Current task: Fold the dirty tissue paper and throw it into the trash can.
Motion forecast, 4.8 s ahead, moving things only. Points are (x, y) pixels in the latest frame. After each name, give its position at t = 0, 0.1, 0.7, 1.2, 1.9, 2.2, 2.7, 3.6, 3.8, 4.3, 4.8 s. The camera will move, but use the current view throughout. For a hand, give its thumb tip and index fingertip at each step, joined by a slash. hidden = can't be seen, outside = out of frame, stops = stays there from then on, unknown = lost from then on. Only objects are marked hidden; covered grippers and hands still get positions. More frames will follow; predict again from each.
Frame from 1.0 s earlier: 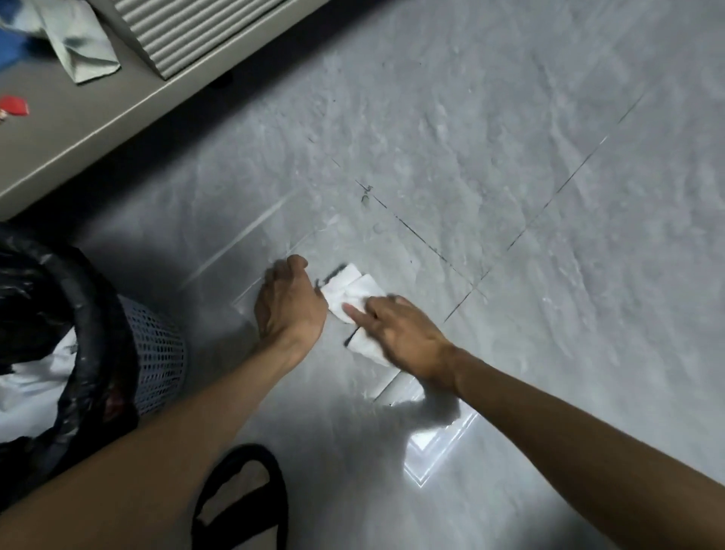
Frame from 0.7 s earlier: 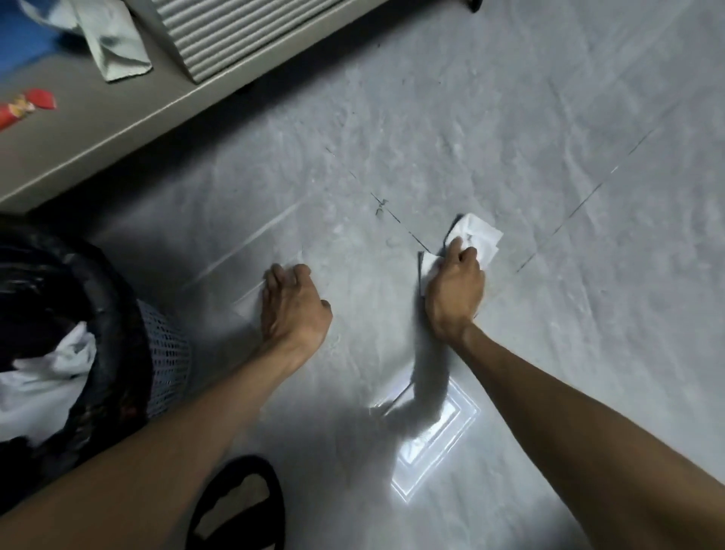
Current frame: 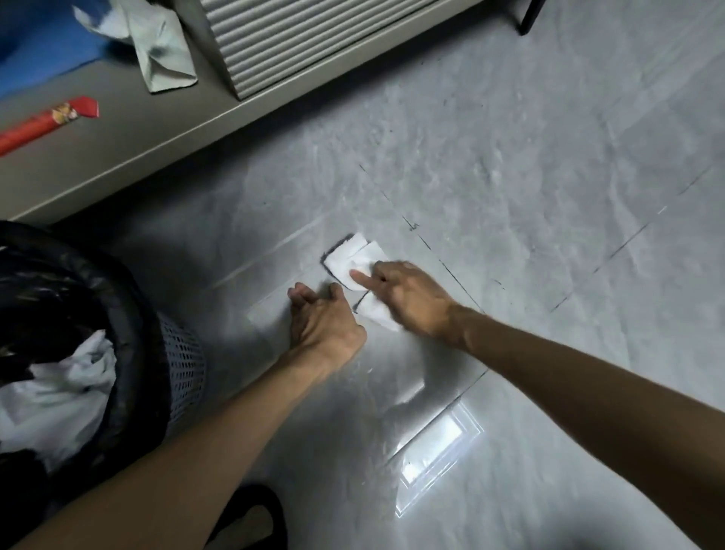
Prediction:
white folded tissue paper: (362, 278) (399, 241) (519, 339) (397, 242) (414, 322) (317, 298) (283, 315) (359, 446) (463, 460) (400, 382) outside
left hand: (344, 326)/(328, 284) (344, 327)/(327, 283) (346, 328)/(329, 285) (322, 325)/(322, 295) (295, 332)/(299, 303) (282, 342)/(271, 322) (269, 343)/(260, 326) (308, 356)/(313, 327) (341, 370)/(347, 342) (363, 330)/(372, 316) (57, 132)/(68, 137)
right hand: (390, 296)/(362, 273) (422, 252)/(405, 236) (523, 363)/(519, 325) (393, 268)/(397, 240) (393, 336)/(402, 304) (304, 315)/(316, 290) (294, 332)/(285, 306) (378, 440)/(348, 443) (470, 474)/(460, 451) (402, 382)/(401, 360) outside

